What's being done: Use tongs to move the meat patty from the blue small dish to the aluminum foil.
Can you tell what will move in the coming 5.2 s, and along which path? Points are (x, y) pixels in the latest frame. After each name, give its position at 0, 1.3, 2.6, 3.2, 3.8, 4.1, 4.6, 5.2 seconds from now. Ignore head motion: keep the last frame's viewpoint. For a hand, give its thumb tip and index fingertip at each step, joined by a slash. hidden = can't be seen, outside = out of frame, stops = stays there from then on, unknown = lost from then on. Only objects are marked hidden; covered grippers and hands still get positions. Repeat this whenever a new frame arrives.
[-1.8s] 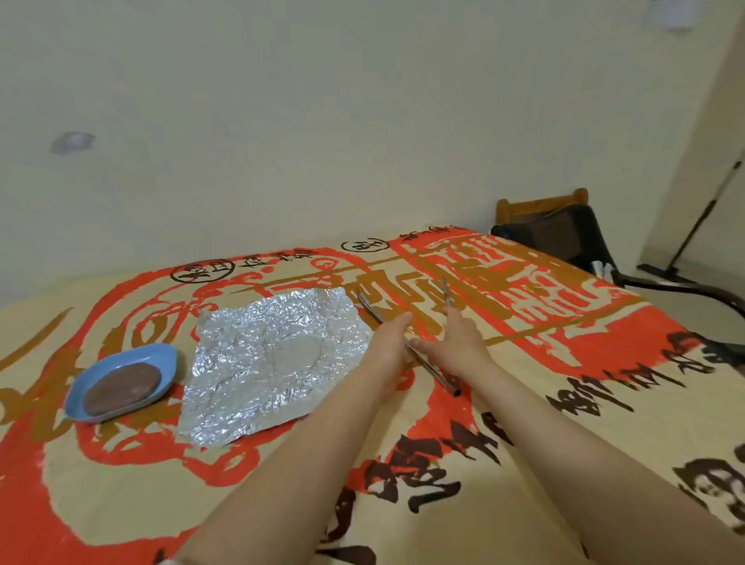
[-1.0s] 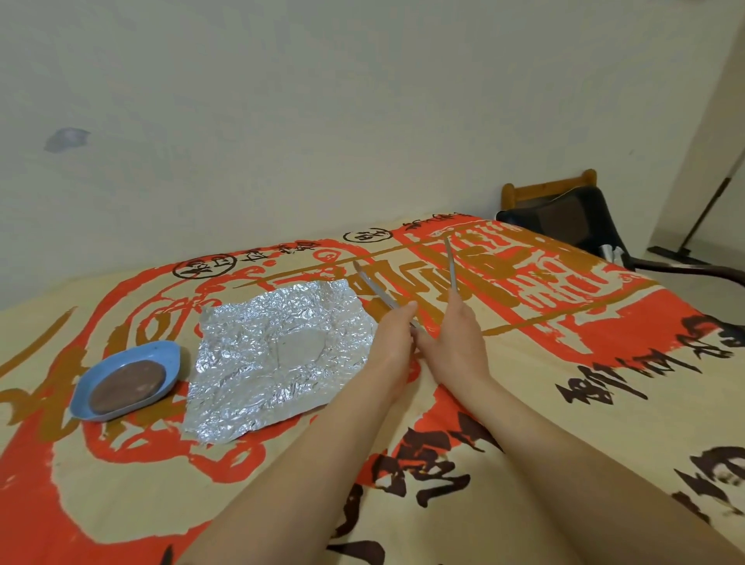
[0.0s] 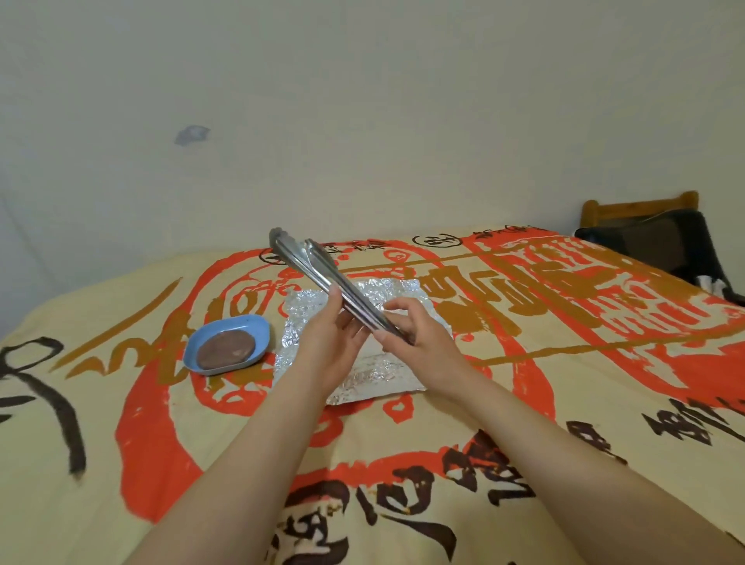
metal tongs: (343, 291) (306, 327) (305, 317) (330, 308) (437, 301) (457, 315) (436, 336) (439, 332)
round brown meat patty: (226, 350) (226, 350) (225, 345) (237, 318) (343, 287) (362, 308) (352, 335) (352, 336)
left hand: (339, 286)/(365, 296) (225, 368)/(200, 356) (211, 369)/(208, 353) (231, 348)/(197, 334) (314, 322)/(291, 310) (325, 324)/(304, 313) (319, 327)/(300, 315) (386, 326)/(385, 321)
right hand: (375, 331)/(384, 308) (299, 334)/(300, 313) (317, 323)/(284, 310) (330, 309)/(324, 305) (432, 305)/(424, 290) (451, 319)/(442, 315) (433, 351)/(426, 322) (414, 334)/(450, 322)

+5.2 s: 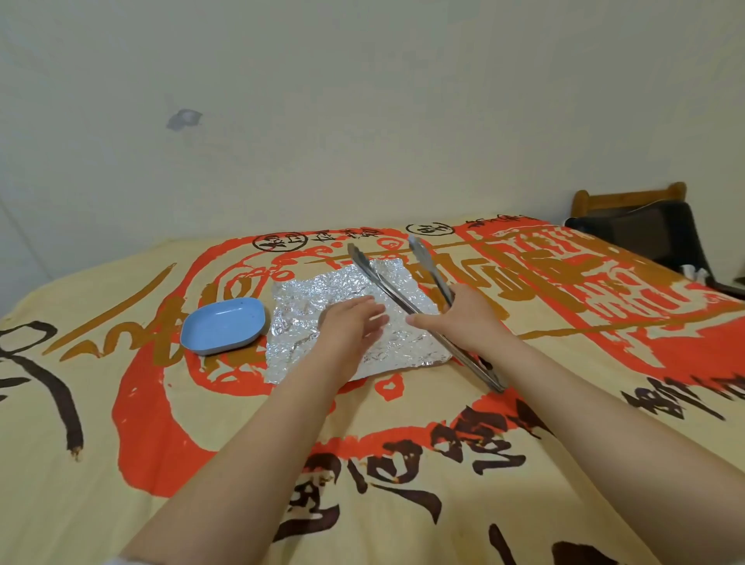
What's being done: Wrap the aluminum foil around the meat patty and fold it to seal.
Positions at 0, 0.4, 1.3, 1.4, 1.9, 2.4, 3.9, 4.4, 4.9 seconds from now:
metal tongs: (428, 315) (459, 310) (518, 336) (515, 337) (523, 335) stops
left hand: (377, 308)/(376, 303) (441, 301)/(448, 294) (507, 334)/(521, 334) (505, 335)/(516, 329) (450, 324)/(441, 293) (396, 354)/(375, 316) (331, 322)/(322, 305) (319, 328)/(309, 299) (350, 331)/(343, 313)
right hand: (404, 316)/(439, 304) (455, 292)/(479, 294) (548, 336)/(557, 318) (548, 336)/(559, 314) (483, 300)/(483, 273) (438, 325)/(435, 302) (376, 332)/(364, 318) (350, 340)/(351, 317) (355, 344)/(349, 316)

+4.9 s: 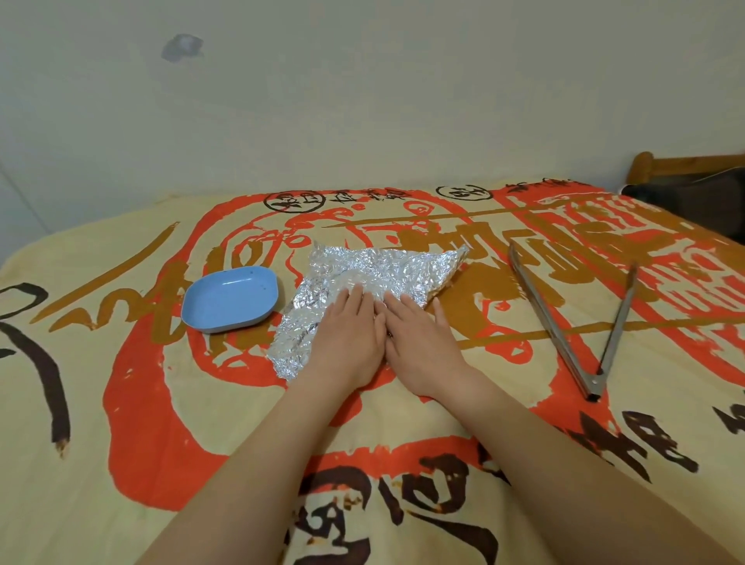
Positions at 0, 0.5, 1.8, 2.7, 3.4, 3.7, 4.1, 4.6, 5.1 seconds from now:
aluminum foil sheet: (361, 294) (361, 291) (375, 288) (385, 286) (376, 285) (374, 286) (377, 285) stops
left hand: (377, 314)/(369, 290) (383, 319)/(368, 288) (381, 324)/(397, 300) (424, 338)/(415, 315) (391, 311)/(392, 326) (391, 302)/(385, 320) (380, 312)/(385, 275) (398, 333)/(391, 287) (392, 322)/(392, 288)
right hand: (383, 328)/(377, 294) (388, 314)/(386, 285) (460, 306)/(424, 291) (434, 303)/(416, 308) (423, 275)/(413, 275) (411, 288)/(402, 282) (398, 314)/(391, 280) (399, 318)/(392, 285) (398, 318)/(392, 287)

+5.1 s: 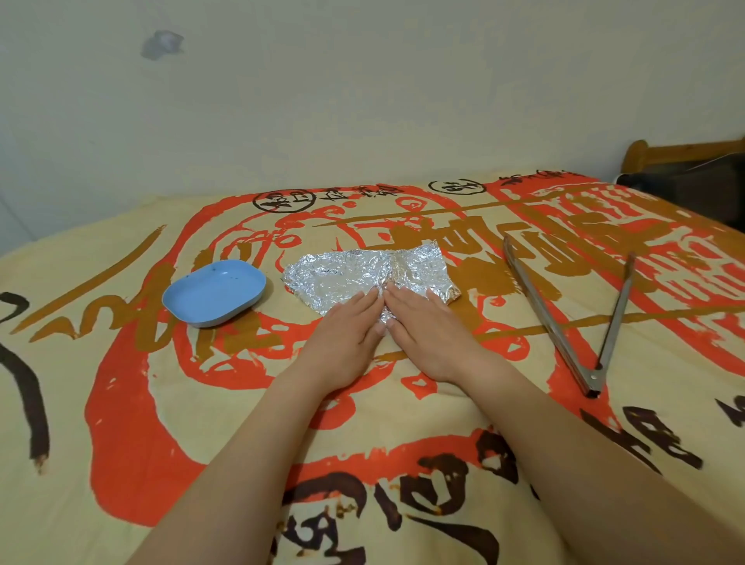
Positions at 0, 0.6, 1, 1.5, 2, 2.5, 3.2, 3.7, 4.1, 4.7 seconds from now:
aluminum foil sheet: (371, 278) (385, 281) (387, 283) (389, 281) (389, 284) (386, 282) (385, 281) (391, 274) stops
left hand: (385, 321)/(384, 286) (351, 320)/(373, 293) (351, 317)/(366, 297) (384, 326)/(379, 307) (390, 333)/(382, 318) (382, 328)/(378, 326) (368, 308)/(362, 296) (357, 301)/(364, 275) (360, 301)/(363, 284) (371, 317)/(363, 286)
right hand: (391, 317)/(384, 285) (407, 323)/(395, 287) (430, 322)/(398, 307) (415, 318)/(396, 312) (400, 318)/(387, 307) (403, 313)/(400, 304) (397, 295)/(395, 299) (385, 313)/(374, 291) (372, 321)/(365, 284) (376, 323)/(371, 287)

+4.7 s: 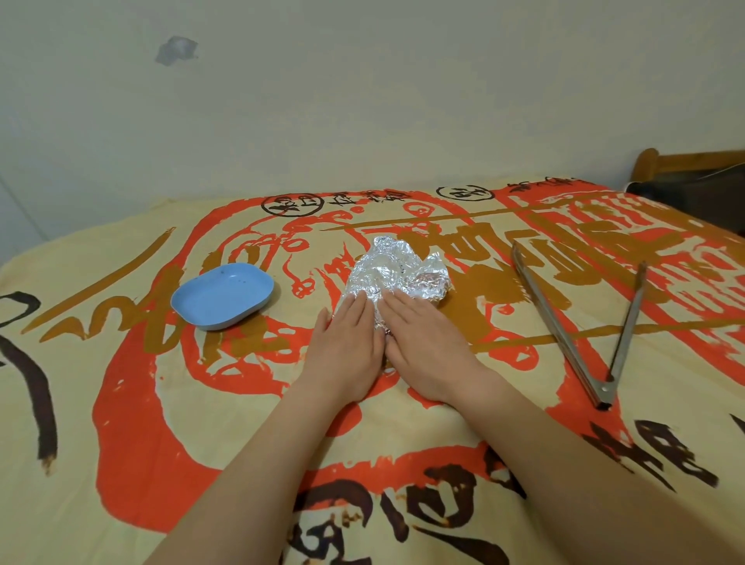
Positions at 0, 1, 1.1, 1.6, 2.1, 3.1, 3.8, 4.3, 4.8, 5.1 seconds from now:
aluminum foil sheet: (395, 278) (395, 284) (396, 283) (395, 286) (397, 291) (396, 296) (395, 297) (391, 299) stops
left hand: (379, 323)/(371, 292) (378, 328)/(365, 291) (378, 328)/(364, 292) (364, 331)/(374, 303) (378, 332)/(381, 305) (376, 306)/(369, 314) (371, 316)/(364, 287) (381, 324)/(362, 288) (362, 326)/(368, 287) (372, 329)/(387, 303)
right hand: (383, 329)/(379, 293) (392, 332)/(383, 296) (392, 332)/(383, 295) (415, 323)/(401, 312) (409, 318)/(402, 312) (394, 312)/(396, 310) (383, 332)/(371, 297) (389, 331)/(375, 297) (432, 318)/(410, 313) (422, 321)/(405, 317)

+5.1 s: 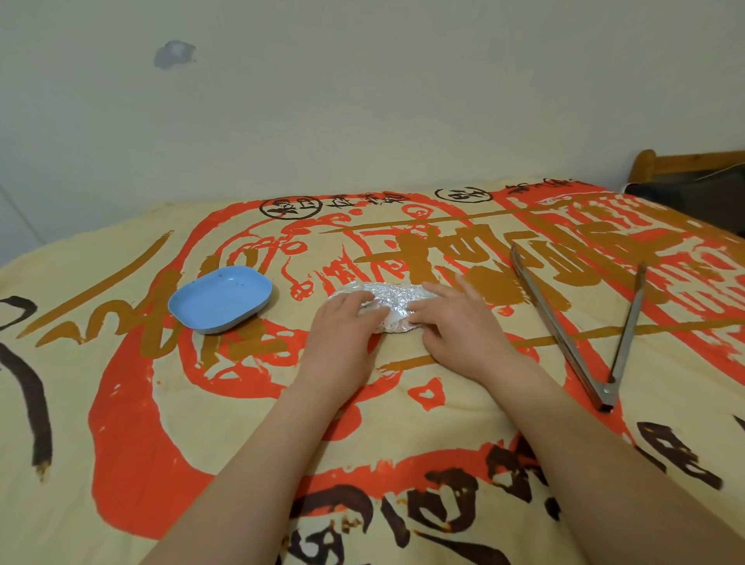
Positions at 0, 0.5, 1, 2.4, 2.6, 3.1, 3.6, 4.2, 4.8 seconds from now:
left hand: (371, 331)/(386, 305) (376, 334)/(377, 323) (404, 351)/(378, 324) (366, 301)/(368, 316) (359, 302)/(355, 283) (361, 304)/(365, 293) (371, 312)/(376, 285) (383, 326)/(378, 288) (362, 329)/(378, 300)
right hand: (422, 323)/(404, 319) (461, 282)/(439, 296) (428, 323)/(412, 300) (400, 305)/(413, 301) (403, 307)/(407, 300) (408, 313)/(382, 273) (408, 315)/(381, 283) (406, 322)/(394, 285) (413, 318)/(412, 282)

